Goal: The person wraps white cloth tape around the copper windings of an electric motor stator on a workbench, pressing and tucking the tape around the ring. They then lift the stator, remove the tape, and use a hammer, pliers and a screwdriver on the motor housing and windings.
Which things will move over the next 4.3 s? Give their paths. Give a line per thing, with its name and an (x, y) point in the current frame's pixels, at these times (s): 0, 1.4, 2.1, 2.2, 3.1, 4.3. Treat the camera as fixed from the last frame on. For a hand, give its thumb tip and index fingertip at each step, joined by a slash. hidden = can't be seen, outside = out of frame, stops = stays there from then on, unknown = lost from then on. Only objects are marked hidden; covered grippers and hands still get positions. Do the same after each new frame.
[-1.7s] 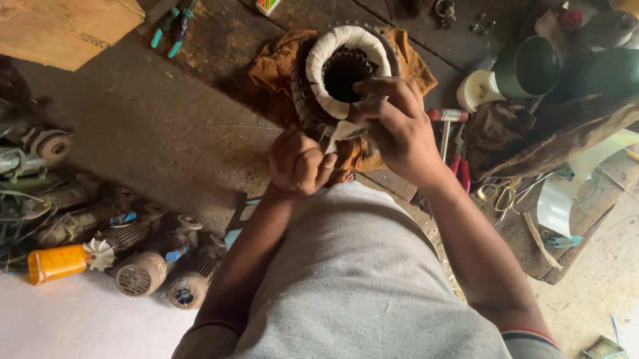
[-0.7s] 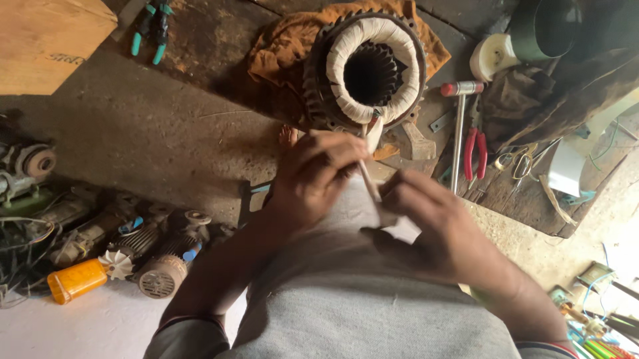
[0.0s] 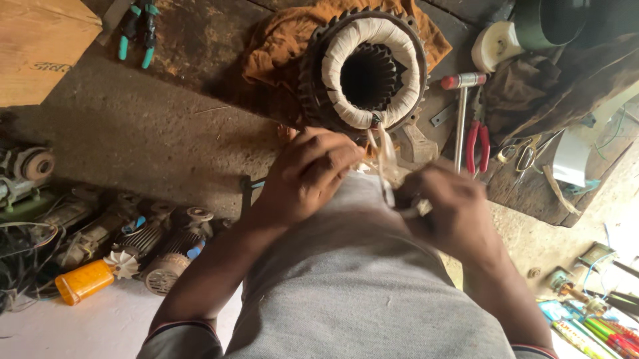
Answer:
strip of white cloth tape: (385, 165) (373, 139) (369, 78) (350, 72) (381, 126) (374, 129)
left hand: (358, 165)/(362, 150) (381, 102)/(417, 105) outside/(381, 7) unknown
right hand: (386, 193)/(401, 191) (368, 181)/(372, 167) (376, 150)/(393, 141) (376, 144)/(393, 139) (392, 146)/(391, 136) (383, 137)/(393, 119)

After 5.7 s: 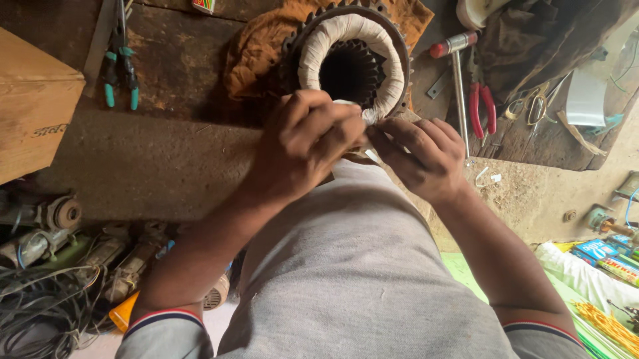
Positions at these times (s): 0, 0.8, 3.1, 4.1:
electric motor stator in finned housing: (347, 72) (331, 59) (347, 60) (346, 72)
strip of white cloth tape: (365, 116) (362, 113) (369, 159) (340, 140)
left hand: (366, 135)/(366, 121) (368, 131)/(366, 116) (346, 27)/(327, 36) (347, 170)/(312, 139)
right hand: (377, 141)/(369, 136) (349, 75)/(346, 72) (338, 231)/(342, 226) (367, 136)/(363, 116)

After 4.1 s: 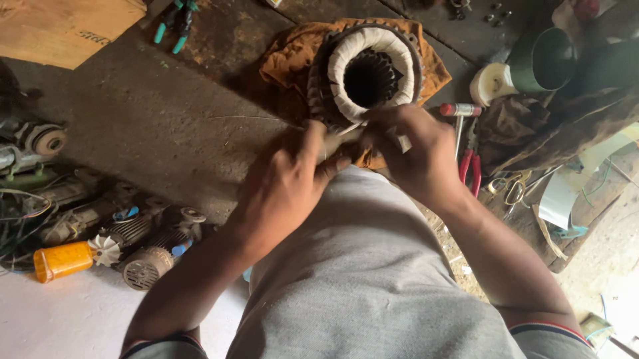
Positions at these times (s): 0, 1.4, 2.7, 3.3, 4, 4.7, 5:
strip of white cloth tape: (344, 133) (362, 121) (361, 131) (372, 151) (375, 136) (346, 138) (344, 125)
left hand: (340, 162)/(321, 122) (326, 115)/(320, 112) (361, 144)/(363, 168) (362, 154)/(375, 129) (359, 152)/(354, 146) (313, 137)/(299, 141) (316, 110)/(281, 116)
right hand: (368, 138)/(370, 119) (419, 183)/(415, 192) (397, 177)/(379, 181) (363, 172)/(371, 154) (380, 143)/(384, 146) (367, 161)/(374, 155) (380, 149)/(386, 139)

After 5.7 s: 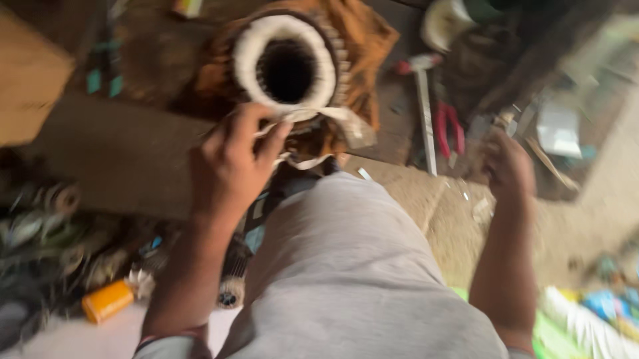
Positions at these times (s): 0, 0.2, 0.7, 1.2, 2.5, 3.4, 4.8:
strip of white cloth tape: (305, 116) (295, 112) (290, 108) (279, 109) (265, 98) (268, 127) (475, 101)
large brass-handled scissors: (504, 125) (477, 158) (366, 176) (305, 144) (355, 162) (305, 137) (540, 58)
left hand: (285, 125)/(265, 118) (268, 129)/(254, 128) (261, 131)/(246, 140) (262, 126)/(251, 135) (264, 110)/(241, 100) (276, 121)/(269, 124) (408, 210)/(418, 173)
right hand: (491, 125)/(489, 131) (492, 154)/(482, 161) (403, 208)/(385, 211) (364, 154)/(332, 180) (394, 192)/(369, 200) (356, 120)/(328, 174) (537, 84)/(545, 76)

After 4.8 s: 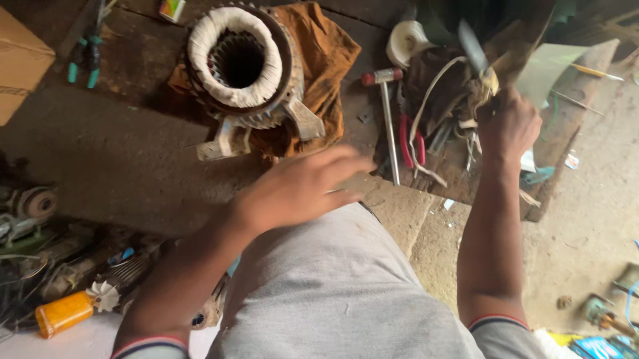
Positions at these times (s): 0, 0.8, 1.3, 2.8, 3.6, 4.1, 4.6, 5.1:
electric motor stator in finned housing: (243, 68) (243, 68) (243, 68) (243, 68) (229, 29) (190, 18) (165, 30) (160, 30)
large brass-handled scissors: (485, 76) (480, 132) stops
left hand: (355, 201)/(367, 167) (209, 164)/(211, 156) (210, 83)/(209, 60) (203, 84)/(193, 59) (253, 87)/(247, 41) outside (107, 36)/(94, 10) (97, 45)/(73, 22)
right hand: (488, 102)/(495, 95) (388, 118)/(393, 96) (370, 137)/(370, 116) (348, 161)/(349, 139) (362, 120)/(357, 122) outside outside outside

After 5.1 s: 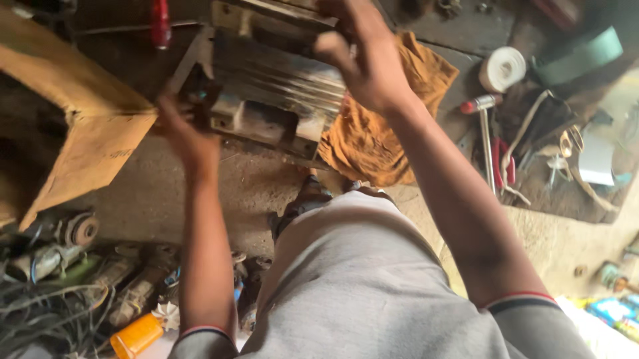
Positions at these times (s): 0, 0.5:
orange rag: (384, 125) (386, 105)
left hand: (203, 96)/(181, 76) (352, 176)/(368, 148)
right hand: (329, 48)/(340, 24) (380, 154)/(388, 116)

